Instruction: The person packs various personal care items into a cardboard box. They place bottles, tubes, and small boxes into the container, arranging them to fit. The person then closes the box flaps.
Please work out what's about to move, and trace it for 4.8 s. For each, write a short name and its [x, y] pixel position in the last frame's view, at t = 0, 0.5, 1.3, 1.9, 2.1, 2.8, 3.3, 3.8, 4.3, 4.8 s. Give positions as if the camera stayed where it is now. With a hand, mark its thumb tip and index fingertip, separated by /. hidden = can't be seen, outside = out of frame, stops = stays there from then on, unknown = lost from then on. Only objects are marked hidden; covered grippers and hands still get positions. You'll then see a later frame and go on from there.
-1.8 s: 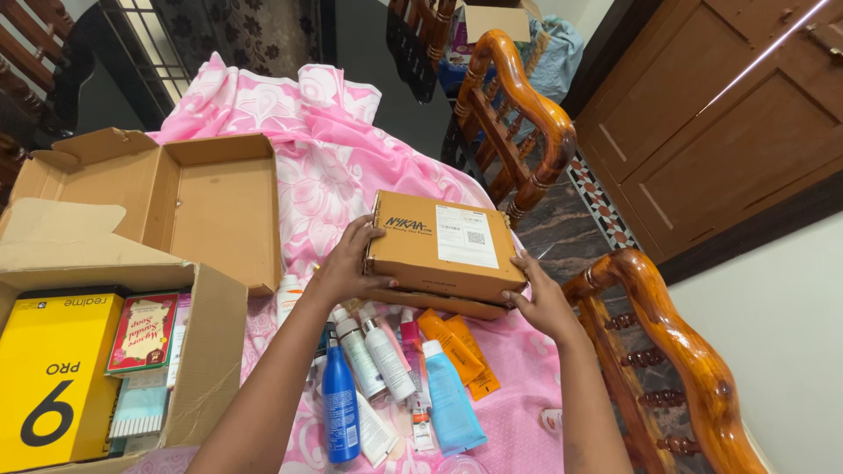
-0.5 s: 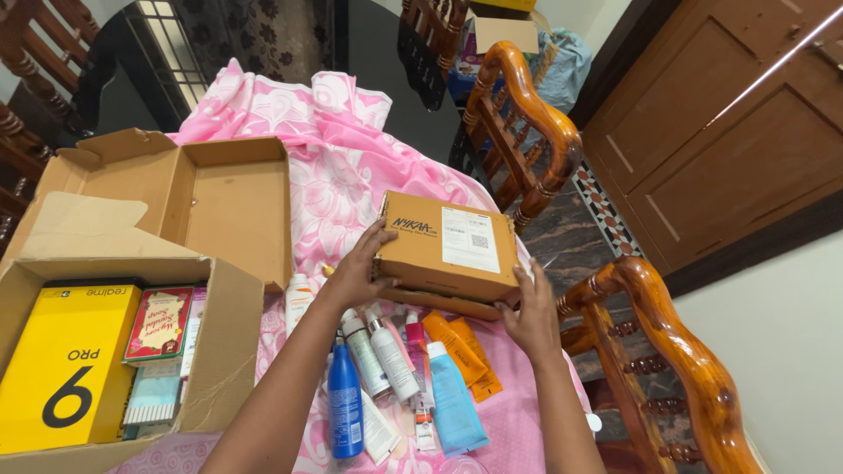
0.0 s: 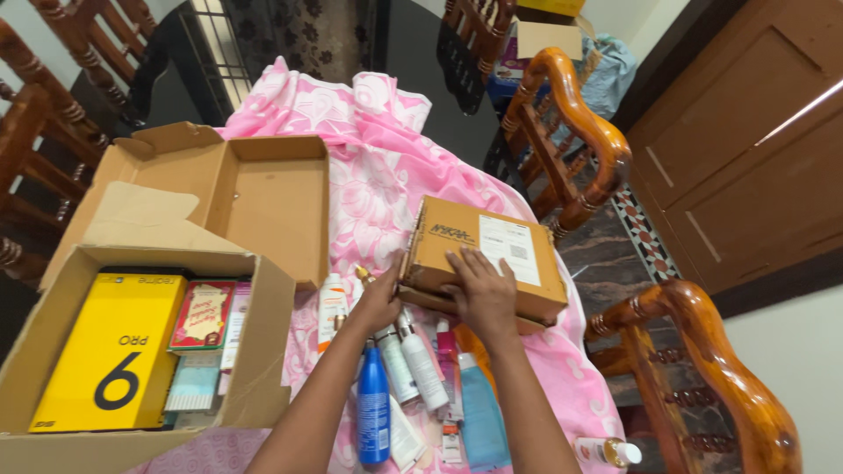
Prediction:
brown Nykaa cardboard box: [483, 261] [487, 258] [489, 262] [483, 262] [484, 265] [482, 262] [487, 247] [490, 237] [488, 234] [488, 243]
left hand: [397, 298]/[400, 245] [404, 267]/[404, 246] [403, 267]/[406, 247] [404, 270]/[404, 249] [406, 274]/[405, 244] [426, 300]/[407, 248] [415, 273]/[415, 226] [427, 261]/[419, 216] [420, 278]/[410, 235] [297, 292]/[286, 261]
right hand: [444, 286]/[451, 252] [421, 286]/[419, 235] [418, 288]/[411, 244] [524, 319]/[531, 293] [516, 324]/[531, 294] [519, 328]/[550, 300] [523, 305]/[545, 279] [526, 295]/[549, 269] [511, 321]/[534, 285] [403, 368]/[406, 339]

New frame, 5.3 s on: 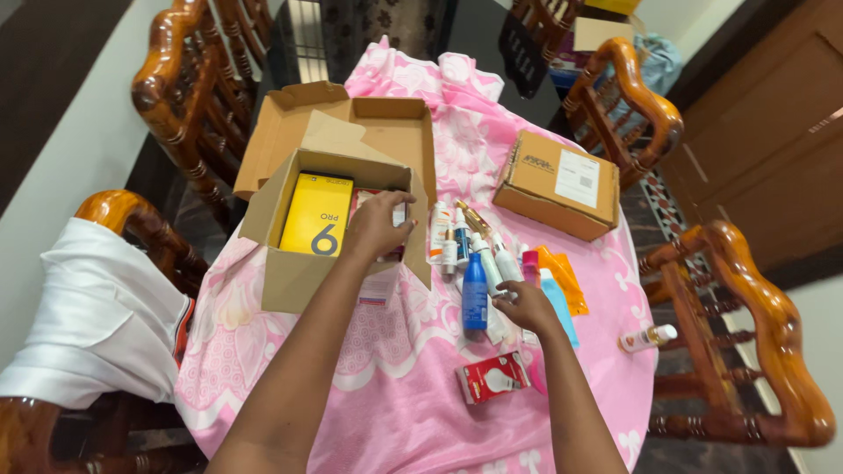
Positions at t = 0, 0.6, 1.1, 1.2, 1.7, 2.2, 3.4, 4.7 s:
white carton with brown interior and flaps: [336, 226] [344, 231] [344, 231] [344, 231] [344, 231] [347, 227] [348, 228] [354, 233]
red light bulb box: [493, 378] [493, 378] [507, 373] [506, 366] [473, 255] [443, 208] [382, 211] [370, 239]
left hand: [414, 223]/[411, 199] [476, 257]/[479, 233] [506, 401]/[501, 343] [499, 397]/[498, 342] [486, 263]/[445, 229] [355, 195]/[345, 169] [355, 194]/[362, 181] [371, 253]/[367, 237]
right hand: [494, 304]/[498, 289] [537, 376]/[556, 336] [530, 369]/[553, 322] [531, 362]/[553, 316] [483, 278]/[491, 245] [452, 235]/[470, 189] [383, 244]/[399, 190] [372, 266]/[359, 219]

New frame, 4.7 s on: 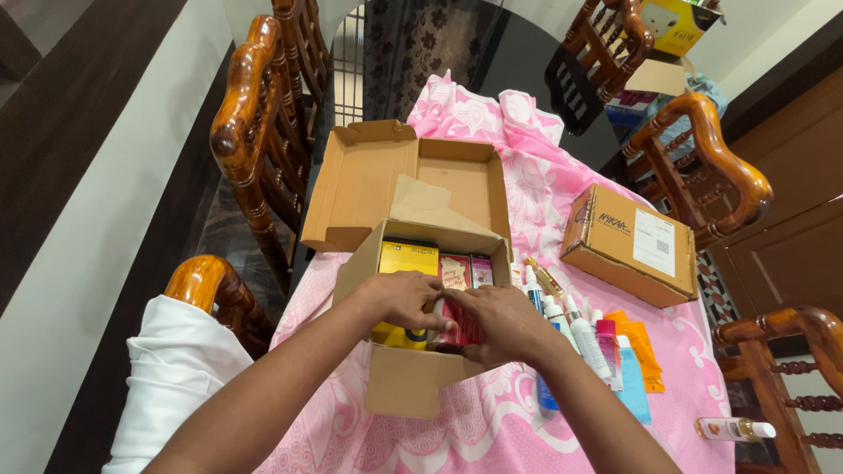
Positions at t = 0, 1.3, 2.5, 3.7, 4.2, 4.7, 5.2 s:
red light bulb box: [458, 320] [450, 316] [509, 321] [470, 317] [466, 330] [460, 325] [559, 314]
left hand: [453, 330]/[437, 300] [421, 337]/[434, 304] [422, 337]/[424, 320] [431, 345]/[434, 309] [441, 356]/[435, 319] [433, 354]/[428, 312] [436, 336]/[435, 306]
right hand: [460, 353]/[446, 296] [438, 339]/[446, 295] [450, 350]/[454, 297] [478, 349]/[464, 290] [490, 348]/[457, 306] [475, 356]/[443, 294] [554, 329]/[568, 270]

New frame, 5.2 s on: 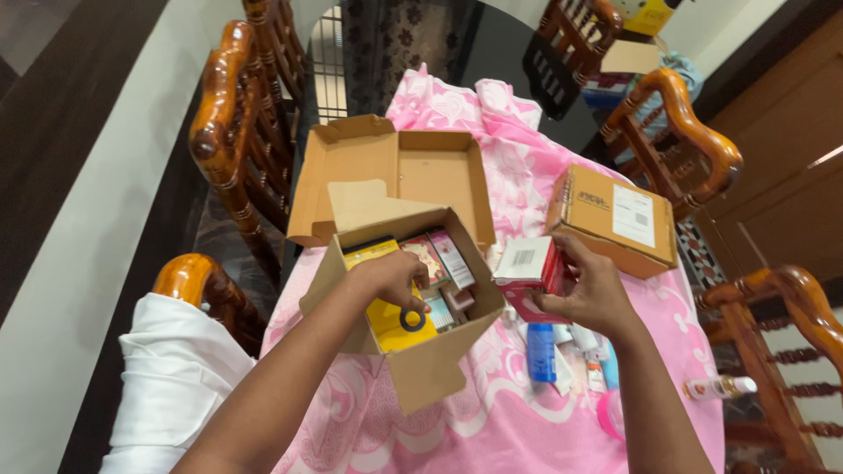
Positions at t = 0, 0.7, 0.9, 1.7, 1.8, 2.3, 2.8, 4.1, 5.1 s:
red light bulb box: [531, 279] [506, 374] stops
round clear jar with pink lid: [611, 415] [611, 415] [611, 415] [611, 415] [611, 415] [615, 366] [457, 282] [444, 300] [441, 300]
left hand: [423, 314]/[421, 287] [371, 252]/[343, 217] [373, 286]/[312, 236] [451, 259]/[434, 206] [485, 278]/[471, 224] [431, 254]/[422, 223] [393, 259]/[386, 228] [416, 305]/[426, 287] [418, 312]/[428, 281]
right hand: [531, 296]/[541, 238] [486, 358]/[510, 329] [482, 345]/[500, 316] [557, 357]/[577, 328] [577, 376]/[602, 350] [592, 375]/[641, 341] [456, 309]/[466, 242] [444, 331]/[446, 270] [434, 328]/[447, 272]

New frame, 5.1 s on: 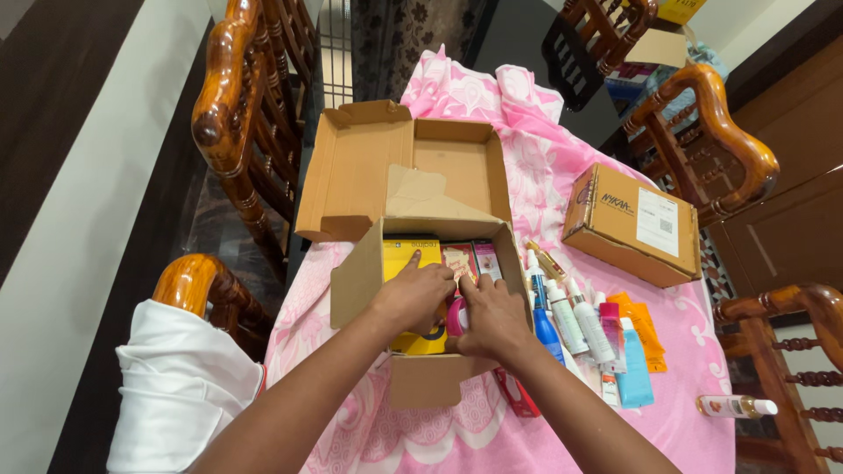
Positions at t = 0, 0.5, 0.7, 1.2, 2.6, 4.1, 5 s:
round clear jar with pink lid: [460, 316] [469, 311] [461, 307] [473, 286] [480, 314] [579, 293] [553, 341]
left hand: [433, 326]/[445, 293] [430, 320]/[442, 294] [440, 282]/[459, 260] [465, 258]/[467, 250] [458, 280]/[445, 287] [514, 285]/[515, 266] [386, 257]/[370, 229]
right hand: [451, 345]/[466, 285] [453, 340]/[472, 281] [446, 333]/[465, 271] [455, 316]/[489, 253] [473, 340]/[481, 279] [573, 296]/[592, 265] [535, 322]/[521, 363]

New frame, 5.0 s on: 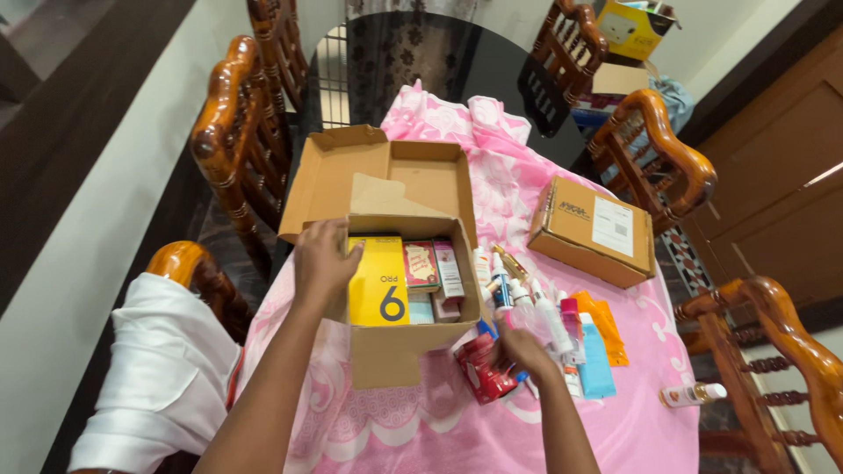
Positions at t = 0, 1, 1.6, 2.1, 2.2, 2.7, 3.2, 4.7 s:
left hand: [359, 246]/[345, 222] [308, 245]/[285, 217] [327, 300]/[343, 254] [378, 295]/[358, 251] [373, 272]/[346, 229] [375, 278]/[351, 193] [373, 276]/[350, 188] [344, 250]/[332, 218]
right hand: [504, 313]/[495, 355] [477, 289]/[477, 271] [475, 313]/[491, 282] [444, 301]/[490, 271] [449, 290]/[489, 267] [442, 295]/[476, 271] [442, 297]/[475, 265] [421, 301]/[434, 265]

